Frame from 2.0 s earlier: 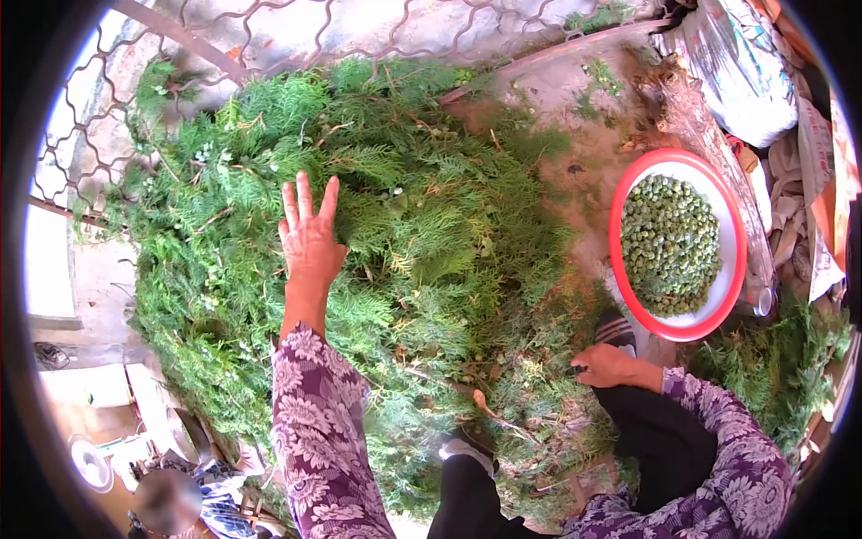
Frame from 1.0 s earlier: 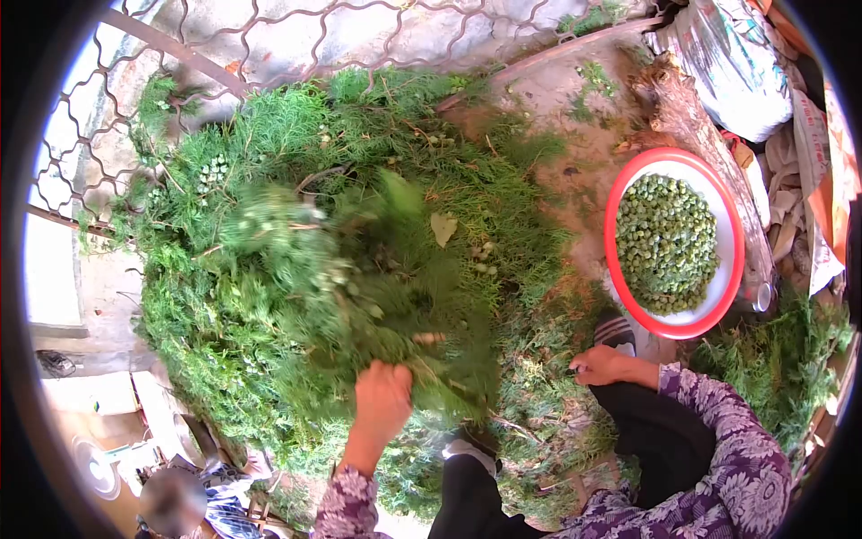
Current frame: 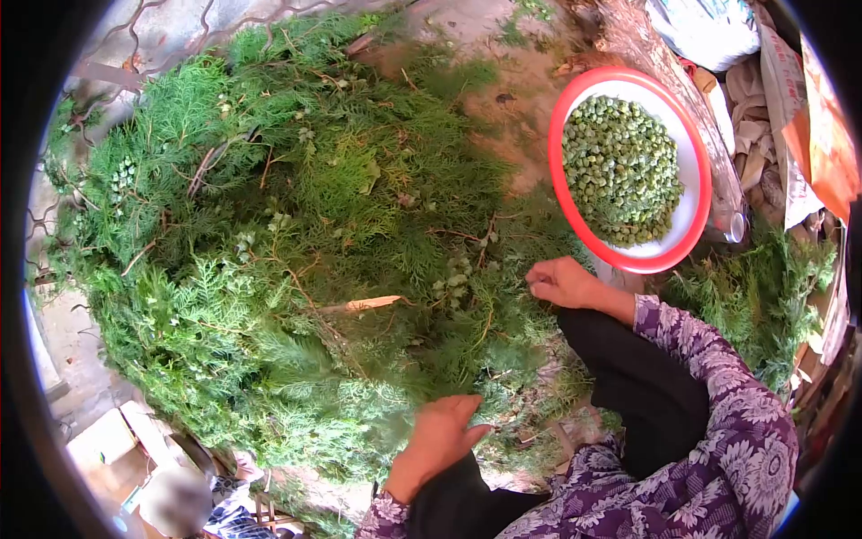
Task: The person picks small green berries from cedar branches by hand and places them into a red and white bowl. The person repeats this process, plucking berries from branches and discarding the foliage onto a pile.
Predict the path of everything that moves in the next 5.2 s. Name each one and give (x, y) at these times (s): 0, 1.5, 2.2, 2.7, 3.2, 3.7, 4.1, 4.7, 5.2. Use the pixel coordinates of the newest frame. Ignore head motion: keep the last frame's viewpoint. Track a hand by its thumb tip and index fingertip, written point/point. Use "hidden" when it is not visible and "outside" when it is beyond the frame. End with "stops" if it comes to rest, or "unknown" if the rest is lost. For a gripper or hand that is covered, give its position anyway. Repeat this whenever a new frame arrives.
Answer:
cedar sprig with green berries: (469, 290) (479, 271) (480, 467) (464, 488) (489, 444) (470, 450) (478, 424) (477, 438) (497, 445)
left hand: (483, 427)/(476, 397) (475, 295)/(466, 282) outside outside outside outside/(511, 521) (504, 517)/(519, 500) outside outside
right hand: (535, 290)/(535, 281) (490, 307)/(486, 294) outside outside/(522, 533) (570, 531)/(564, 512) outside/(569, 515) (534, 528)/(561, 494) (750, 276)/(780, 185) (696, 471)/(683, 415)

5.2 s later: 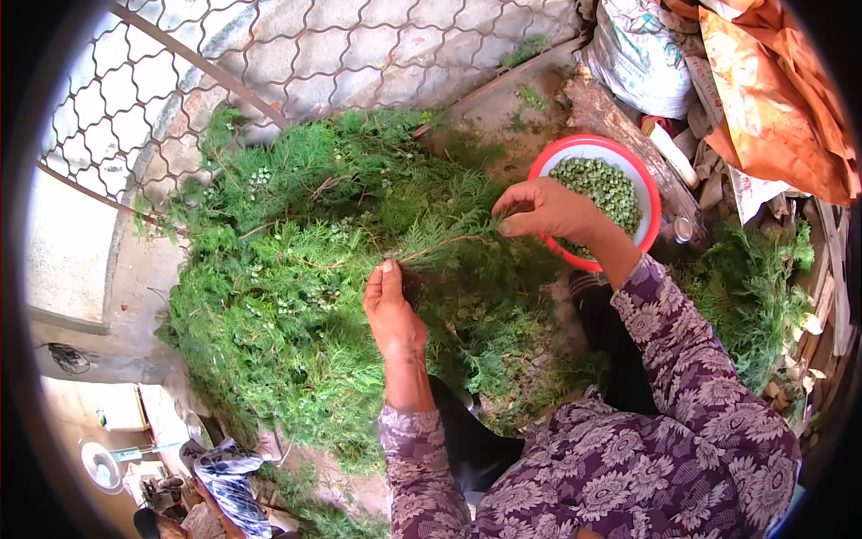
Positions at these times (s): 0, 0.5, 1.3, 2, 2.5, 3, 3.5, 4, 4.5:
cedar sprig with green berries: (447, 249) (438, 249) (437, 276) (414, 279) (416, 284) (417, 286) (417, 273) (419, 296) (431, 319)
left hand: (388, 264)/(397, 261) (375, 270)/(381, 269) (372, 279)/(386, 275) (333, 286)/(345, 272) (341, 279)/(352, 265) (330, 282)/(345, 270) (319, 279)/(336, 271) (335, 274)/(355, 265) (362, 285)/(382, 278)
right hand: (505, 226)/(496, 211) (488, 239)/(488, 236) (490, 317)/(491, 312) (465, 295)/(460, 297) (438, 318)/(433, 323) (450, 313)/(450, 318) (513, 217)/(506, 209) (495, 245)/(484, 213) (449, 267)/(438, 255)

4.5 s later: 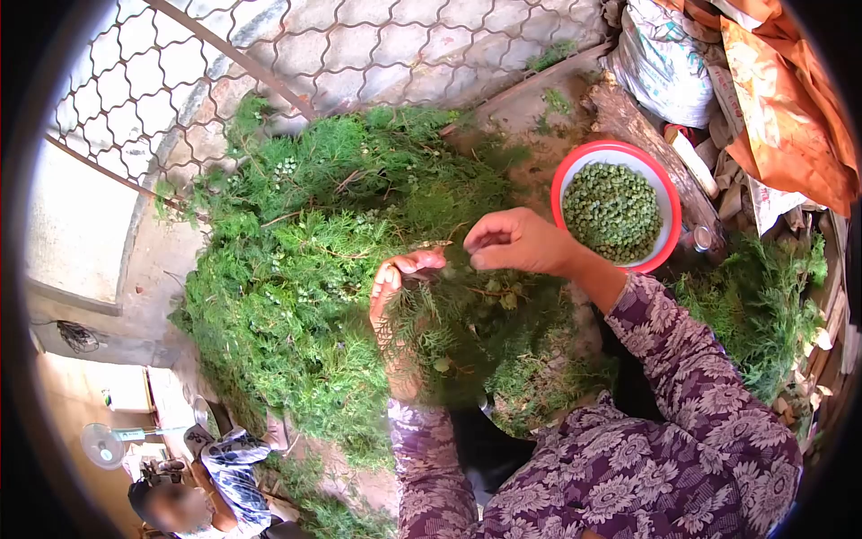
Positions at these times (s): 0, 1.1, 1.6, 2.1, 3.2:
cedar sprig with green berries: (458, 310) (449, 320) (441, 313) (423, 304) (439, 306)
left hand: (392, 272)/(413, 266) (377, 272)/(394, 272) (383, 257)/(401, 261) (330, 275)/(346, 273) (357, 270)/(368, 242)
right hand: (478, 260)/(467, 248) (501, 268)/(484, 268) (473, 342)/(465, 325) (492, 306)/(492, 307) (493, 287)/(482, 270)

